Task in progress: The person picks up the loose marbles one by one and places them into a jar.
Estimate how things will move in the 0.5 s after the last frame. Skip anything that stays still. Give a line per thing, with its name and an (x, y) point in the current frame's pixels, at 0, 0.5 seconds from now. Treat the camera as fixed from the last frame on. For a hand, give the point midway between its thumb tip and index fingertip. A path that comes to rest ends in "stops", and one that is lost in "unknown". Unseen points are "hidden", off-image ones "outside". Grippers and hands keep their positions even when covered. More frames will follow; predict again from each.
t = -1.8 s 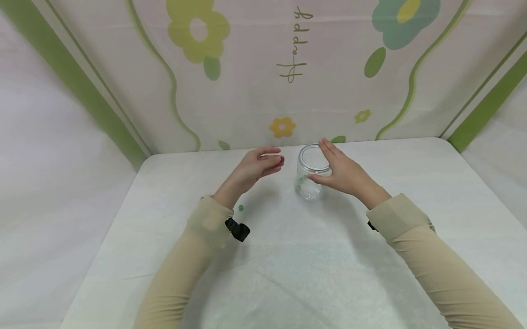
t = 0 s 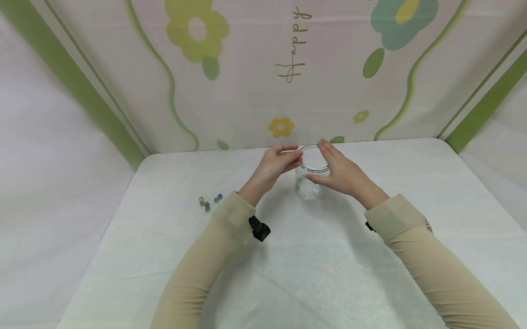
left hand: (300, 150) (283, 155)

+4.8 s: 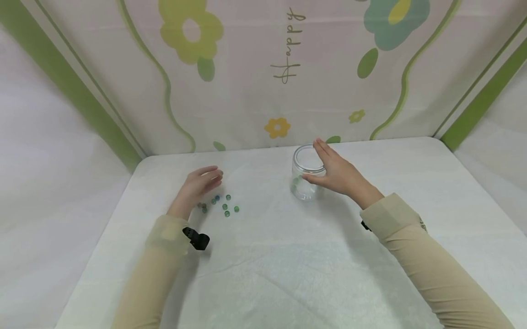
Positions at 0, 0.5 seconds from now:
yellow glass marble: (221, 174) (257, 162)
left hand: (215, 170) (251, 158)

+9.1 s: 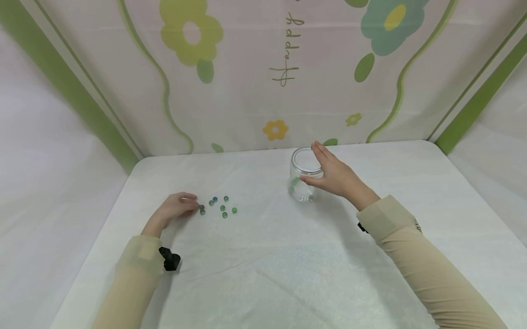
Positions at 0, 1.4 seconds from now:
brown glass marble: (198, 207) (231, 172)
left hand: (196, 203) (224, 171)

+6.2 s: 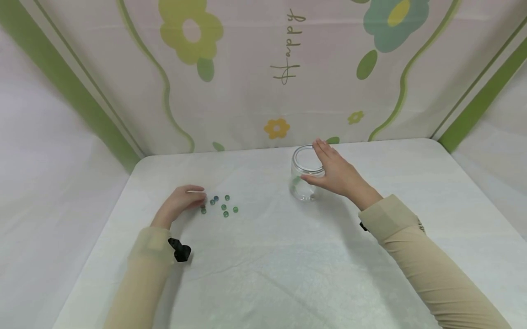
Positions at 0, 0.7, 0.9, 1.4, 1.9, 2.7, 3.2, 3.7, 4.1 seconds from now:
olive glass marble: (203, 207) (203, 207) (203, 207) (201, 208) (202, 207) (203, 190) (214, 177) (235, 168) (256, 159)
left hand: (202, 193) (195, 201) (196, 203) (197, 204) (200, 204) (199, 188) (208, 175) (230, 166) (251, 157)

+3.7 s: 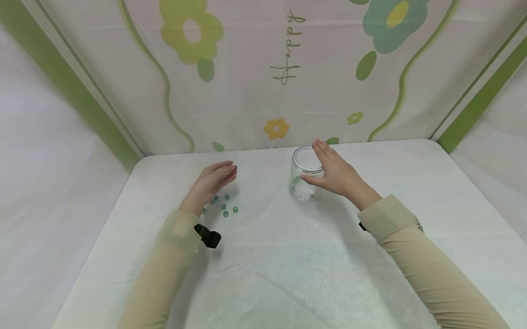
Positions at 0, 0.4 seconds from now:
olive glass marble: (235, 167) (256, 159)
left hand: (230, 165) (251, 157)

